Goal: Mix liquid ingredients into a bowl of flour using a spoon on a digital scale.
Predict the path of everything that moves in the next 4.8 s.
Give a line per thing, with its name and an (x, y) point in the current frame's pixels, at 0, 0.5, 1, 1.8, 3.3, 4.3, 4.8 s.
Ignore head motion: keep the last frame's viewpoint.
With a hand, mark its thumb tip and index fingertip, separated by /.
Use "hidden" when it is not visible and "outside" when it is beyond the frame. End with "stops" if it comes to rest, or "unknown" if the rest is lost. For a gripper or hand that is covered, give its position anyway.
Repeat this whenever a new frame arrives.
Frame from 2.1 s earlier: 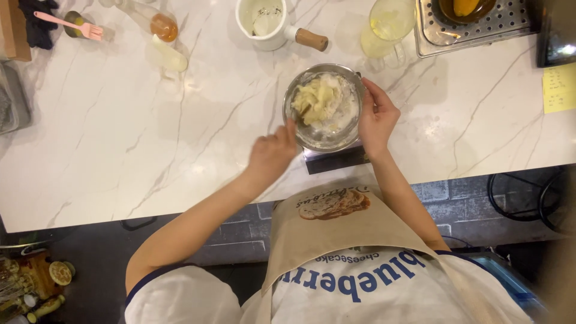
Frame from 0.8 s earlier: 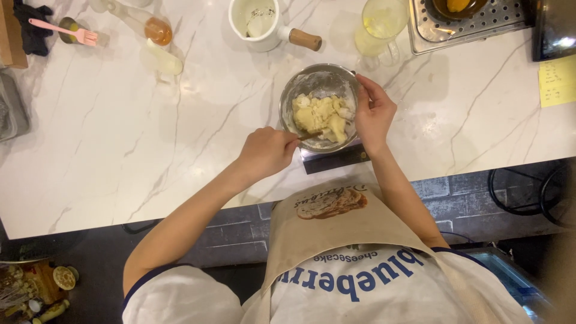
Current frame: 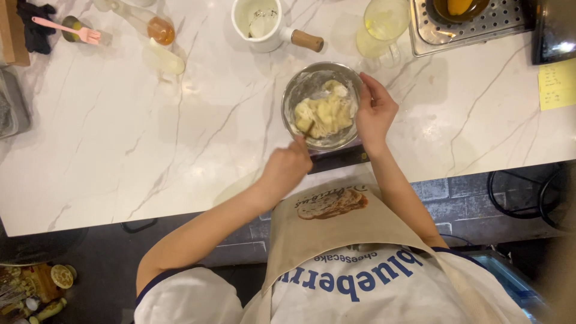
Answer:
small brown spoon: (307, 131) (301, 98) (314, 131) (313, 130) (299, 142) (289, 104) (317, 142)
left hand: (293, 154)/(297, 137) (283, 110)/(284, 109) (285, 140)/(275, 139) (301, 136)/(301, 146) (272, 162)/(281, 143) (276, 122)/(274, 123) (288, 160)/(296, 143)

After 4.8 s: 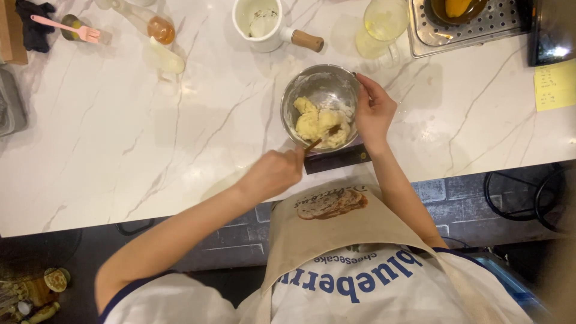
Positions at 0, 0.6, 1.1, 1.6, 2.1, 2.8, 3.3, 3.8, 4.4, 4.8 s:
small brown spoon: (317, 142) (312, 108) (293, 99) (319, 141) (304, 96) (302, 89) (318, 136) (315, 130) (306, 119) (302, 97)
left hand: (288, 159)/(296, 143) (294, 114)/(289, 118) (274, 118)/(276, 114) (291, 159)/(290, 156) (283, 105)/(280, 108) (268, 92)/(266, 96) (285, 148)/(280, 148) (292, 144)/(292, 144) (282, 136)/(285, 130) (286, 96)/(284, 99)
right hand: (361, 87)/(359, 76) (361, 89)/(358, 77) (362, 89)/(359, 77) (362, 87)/(359, 76) (360, 88)/(356, 78) (358, 85)/(354, 75) (352, 78)/(346, 70) (353, 78)/(347, 69) (358, 81)/(351, 71) (363, 113)/(359, 98)

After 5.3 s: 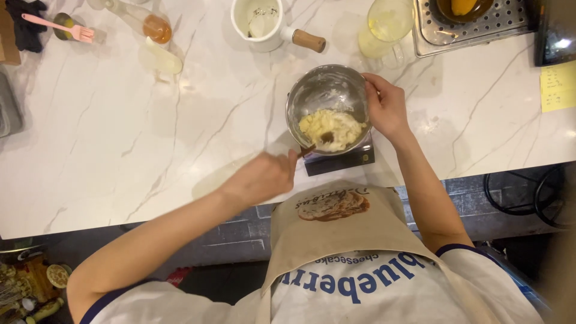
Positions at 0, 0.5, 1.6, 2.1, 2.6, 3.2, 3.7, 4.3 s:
small brown spoon: (311, 148) (313, 114) (309, 145) (310, 114) (310, 104) (308, 89) (298, 133) (308, 95)
left hand: (276, 166)/(288, 152) (291, 135)/(294, 118) (280, 163)/(278, 160) (291, 123)/(294, 119) (295, 108)/(295, 109) (283, 107)/(290, 95) (275, 146)/(279, 141) (290, 104)/(286, 107)

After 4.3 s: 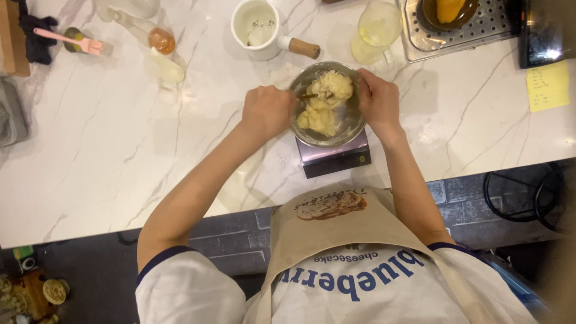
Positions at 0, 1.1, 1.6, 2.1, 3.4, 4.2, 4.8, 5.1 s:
small brown spoon: (309, 96) (317, 130) (291, 95) (323, 133) (292, 85) (296, 119) (294, 100) (291, 115)
left hand: (291, 105)/(287, 108) (300, 135)/(294, 138) (276, 104)/(273, 108) (300, 148)/(302, 137) (268, 105)/(268, 112) (272, 136)/(272, 142) (269, 114)/(270, 123) (273, 134)/(274, 138)
right hand: (362, 80)/(359, 71) (364, 78)/(361, 69) (363, 77)/(360, 68) (362, 73)/(360, 66) (363, 93)/(364, 77) (361, 121)/(370, 94) (366, 90)/(359, 79) (364, 114)/(369, 98)

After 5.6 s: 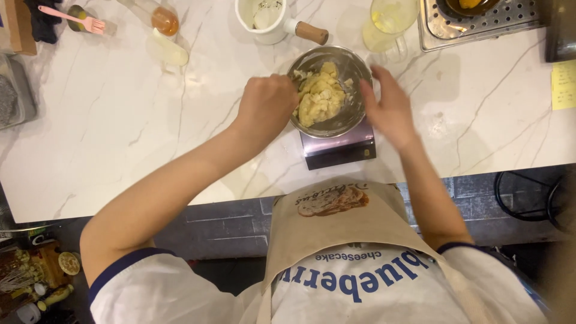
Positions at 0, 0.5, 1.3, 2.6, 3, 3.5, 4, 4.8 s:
stainless steel mixing bowl: (329, 91) (331, 93) (329, 96) (328, 99) (328, 97) (325, 101) (326, 107) (324, 109)
small brown spoon: (298, 78) (289, 104) (297, 82) (313, 124) (294, 95) (314, 139) (294, 128) (313, 132)
left hand: (272, 96)/(275, 102) (270, 131)/(272, 139) (271, 101)/(274, 109) (294, 141)/(297, 131) (282, 121)/(282, 113) (294, 165)/(295, 151) (285, 135)/(282, 135) (287, 149)/(296, 134)
right hand: (365, 84)/(375, 68) (371, 95)/(373, 75) (338, 59)/(335, 48) (368, 113)/(371, 85) (368, 111)/(372, 83) (365, 114)/(371, 86) (368, 86)/(365, 75) (361, 85)/(357, 75)

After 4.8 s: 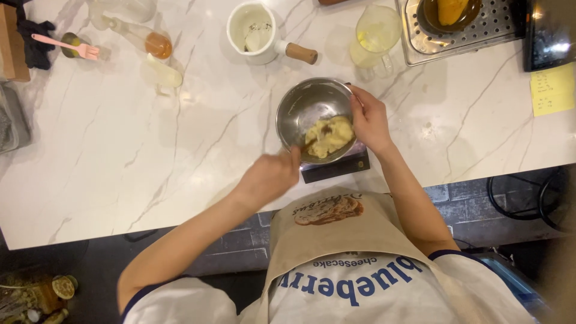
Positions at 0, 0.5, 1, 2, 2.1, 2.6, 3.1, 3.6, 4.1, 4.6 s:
stainless steel mixing bowl: (318, 121) (317, 117) (319, 114) (315, 107) (316, 106) (325, 110) stops
small brown spoon: (308, 144) (309, 139) (281, 139) (299, 143) (301, 135) (289, 128) (314, 120) (313, 142) (290, 135) (313, 112)
left hand: (283, 162)/(292, 147) (293, 156)/(294, 151) (268, 157)/(264, 154) (278, 163)/(280, 153) (286, 152)/(287, 148) (277, 144)/(273, 143) (296, 134)/(298, 125) (290, 162)/(286, 165) (275, 146)/(274, 151) (294, 127)/(293, 127)
right hand: (353, 97)/(348, 88) (352, 94)/(349, 85) (360, 81)/(354, 69) (354, 88)/(352, 78) (353, 87)/(350, 77) (357, 83)/(351, 73) (362, 99)/(358, 88) (361, 91)/(359, 82) (355, 79)/(349, 68) (363, 99)/(362, 86)

